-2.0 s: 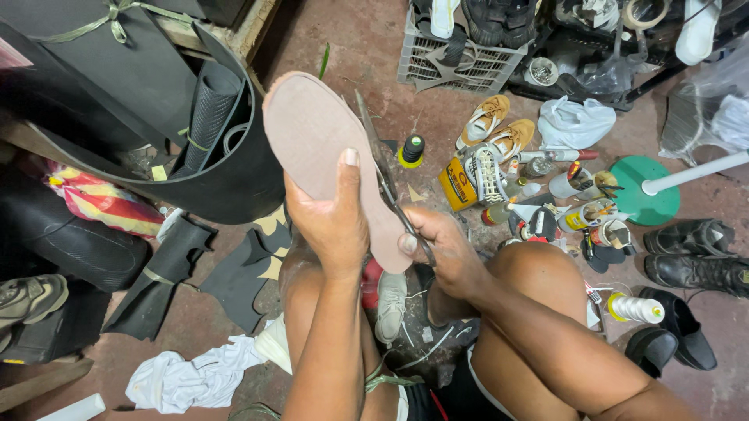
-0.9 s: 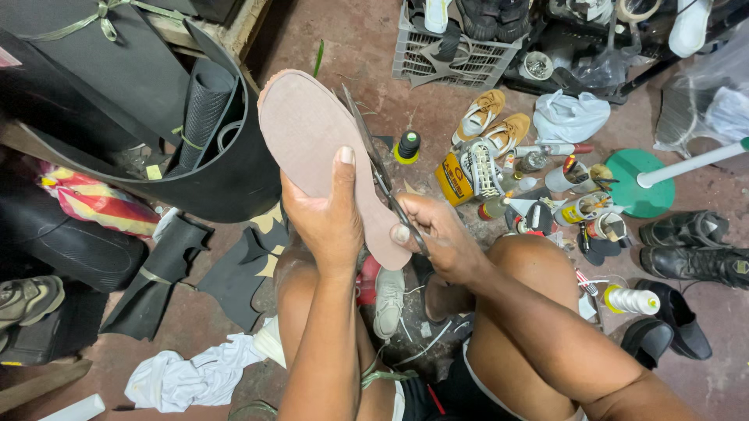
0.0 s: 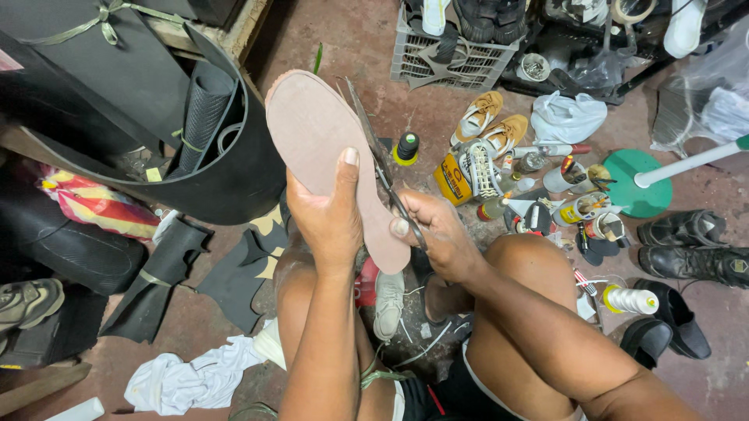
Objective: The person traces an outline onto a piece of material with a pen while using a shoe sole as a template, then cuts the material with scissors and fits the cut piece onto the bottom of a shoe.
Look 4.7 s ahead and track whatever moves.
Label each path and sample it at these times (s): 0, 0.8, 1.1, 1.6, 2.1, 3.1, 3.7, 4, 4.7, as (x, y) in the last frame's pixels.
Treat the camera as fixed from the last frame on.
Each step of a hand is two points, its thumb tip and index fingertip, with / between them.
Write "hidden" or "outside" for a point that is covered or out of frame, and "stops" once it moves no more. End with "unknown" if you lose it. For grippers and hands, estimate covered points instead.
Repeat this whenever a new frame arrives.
pinkish-beige insole cutout: (330, 160) (327, 171) (338, 181) (344, 184) (338, 186) (351, 197) (348, 198) (358, 202) (356, 202)
left hand: (349, 153)/(325, 134) (312, 144)/(299, 127) (333, 145)/(310, 129) (333, 150)/(312, 137) (326, 151)/(308, 137) (346, 161)/(326, 141) (343, 160)/(325, 139) (356, 164)/(338, 144) (351, 164)/(336, 147)
right hand: (395, 225)/(395, 230) (392, 236)/(405, 241) (389, 237)/(405, 241) (388, 243)/(404, 242) (388, 242)/(397, 245) (398, 237)/(404, 241) (396, 238)/(404, 244) (401, 233)/(407, 238) (401, 234)/(406, 241)

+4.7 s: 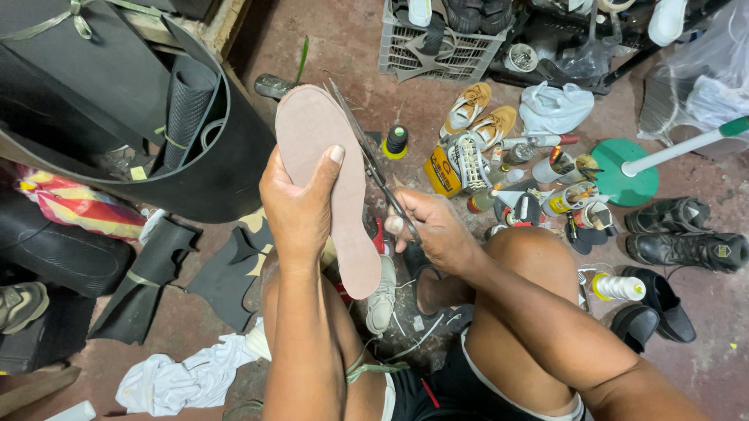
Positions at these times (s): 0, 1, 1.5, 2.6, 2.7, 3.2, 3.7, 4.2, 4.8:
pinkish-beige insole cutout: (342, 189) (340, 196) (342, 201) (346, 200) (344, 201) (347, 206) (343, 205) stops
left hand: (336, 150)/(321, 133) (333, 143)/(327, 138) (341, 148)/(334, 146) (341, 148)/(334, 142) (339, 148)/(332, 142) (346, 154)/(340, 149) (343, 152)/(338, 149) (329, 146)/(322, 134) (336, 149)/(331, 144)

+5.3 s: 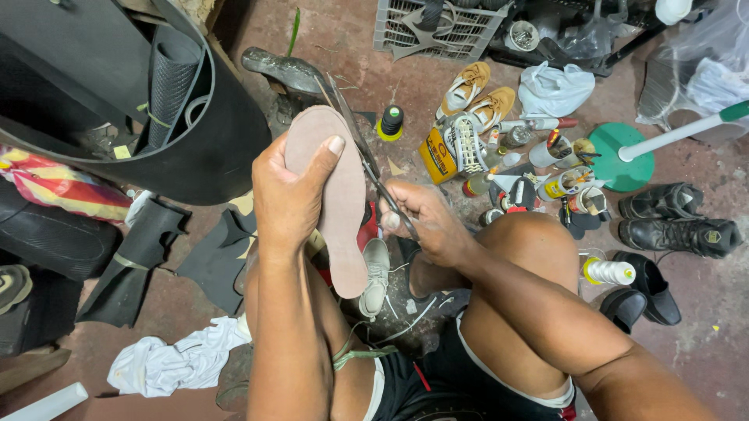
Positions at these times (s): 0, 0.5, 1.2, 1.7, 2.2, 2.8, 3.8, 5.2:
pinkish-beige insole cutout: (339, 199) (335, 200) (336, 205) (342, 206) (338, 205) (340, 209) (340, 211) (333, 225)
left hand: (338, 143)/(334, 137) (330, 141)/(329, 134) (338, 145)/(337, 137) (343, 148)/(341, 140) (337, 145)/(337, 141) (343, 149)/(342, 140) (340, 146)/(338, 142) (345, 162)/(349, 160)

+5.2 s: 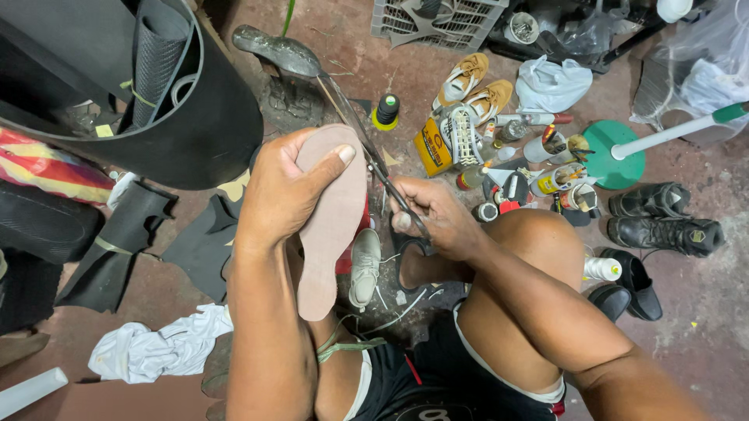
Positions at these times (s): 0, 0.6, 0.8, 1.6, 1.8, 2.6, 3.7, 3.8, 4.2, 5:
pinkish-beige insole cutout: (332, 219) (331, 222) (329, 226) (329, 227) (326, 226) (321, 221) (370, 121) (363, 115) (259, 130) (228, 151)
large metal scissors: (376, 167) (378, 172) (378, 174) (382, 178) (382, 177) (386, 176) (413, 119) (411, 120) (394, 131) (375, 134)
left hand: (347, 154)/(351, 152) (350, 161)/(353, 154) (349, 165)/(350, 158) (353, 171)/(352, 165) (349, 169)/(349, 166) (350, 172)/(346, 170) (386, 167)/(399, 147) (372, 165)/(379, 125) (337, 140)/(300, 106) (332, 107)/(324, 99)
right hand: (396, 221)/(405, 221) (398, 222)/(409, 222) (397, 226)/(412, 224) (400, 229)/(416, 227) (401, 229)/(419, 228) (412, 226)/(435, 218) (431, 182)/(426, 184) (431, 182)/(426, 184) (414, 191)/(417, 195) (392, 198)/(398, 201)

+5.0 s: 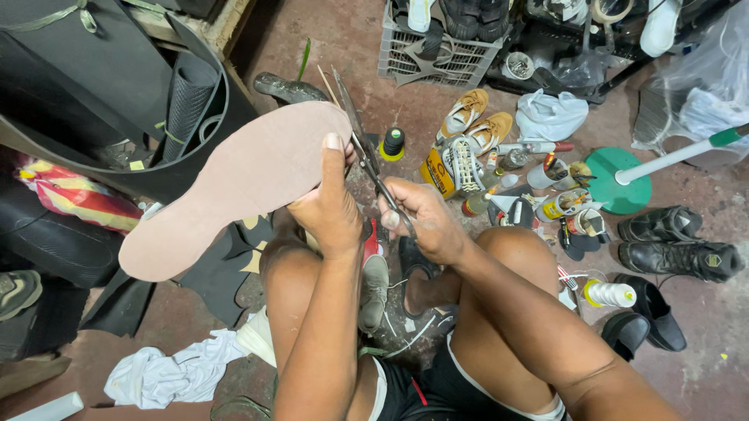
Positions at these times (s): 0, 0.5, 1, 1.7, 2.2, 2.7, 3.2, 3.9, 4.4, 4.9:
pinkish-beige insole cutout: (240, 181) (258, 180) (268, 196) (275, 201) (268, 197) (263, 188) (260, 184) (246, 180) (242, 167) (243, 159)
large metal scissors: (367, 163) (374, 163) (372, 168) (370, 169) (373, 169) (373, 171) (377, 171) stops
left hand: (329, 141)/(322, 135) (343, 145)/(339, 139) (348, 153)/(340, 142) (344, 155)/(341, 148) (343, 153)/(341, 148) (339, 150)/(341, 147) (348, 156)/(343, 151) (350, 156)/(349, 153) (348, 153)/(346, 152) (354, 158)/(350, 155)
right hand: (383, 217)/(390, 221) (385, 214)/(392, 218) (384, 221)/(394, 223) (379, 224)/(396, 222) (382, 225)/(404, 221) (383, 226)/(402, 225) (389, 225)/(404, 227) (392, 229)/(405, 229) stops

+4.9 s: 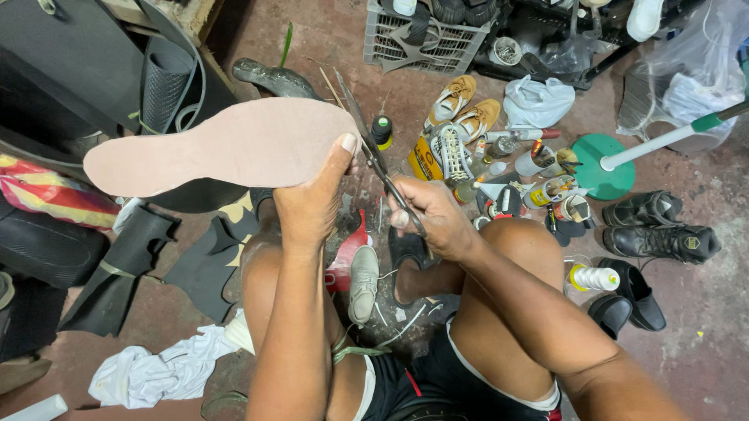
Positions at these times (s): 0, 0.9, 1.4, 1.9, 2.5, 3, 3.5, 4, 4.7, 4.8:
pinkish-beige insole cutout: (228, 146) (228, 145) (220, 144) (225, 139) (221, 135) (220, 129) (223, 126) (217, 123) (227, 146) (231, 157)
large metal scissors: (374, 160) (375, 161) (377, 165) (370, 167) (371, 168) (369, 171) (369, 173) (365, 175) (390, 134) (389, 136)
left hand: (347, 144)/(343, 141) (345, 140)/(342, 139) (350, 146)/(349, 146) (344, 147)/(343, 149) (342, 151)/(340, 150) (345, 162)/(339, 154) (344, 168)/(338, 162) (339, 171)/(333, 162) (330, 146)/(327, 141) (329, 144)/(330, 143)
right hand: (391, 216)/(405, 219) (392, 217)/(403, 216) (395, 222)/(406, 217) (385, 224)/(398, 222) (386, 221)/(398, 224) (385, 224)/(399, 225) (388, 228)/(397, 226) (381, 231)/(395, 228) (391, 190)/(383, 186) (385, 191)/(377, 184)

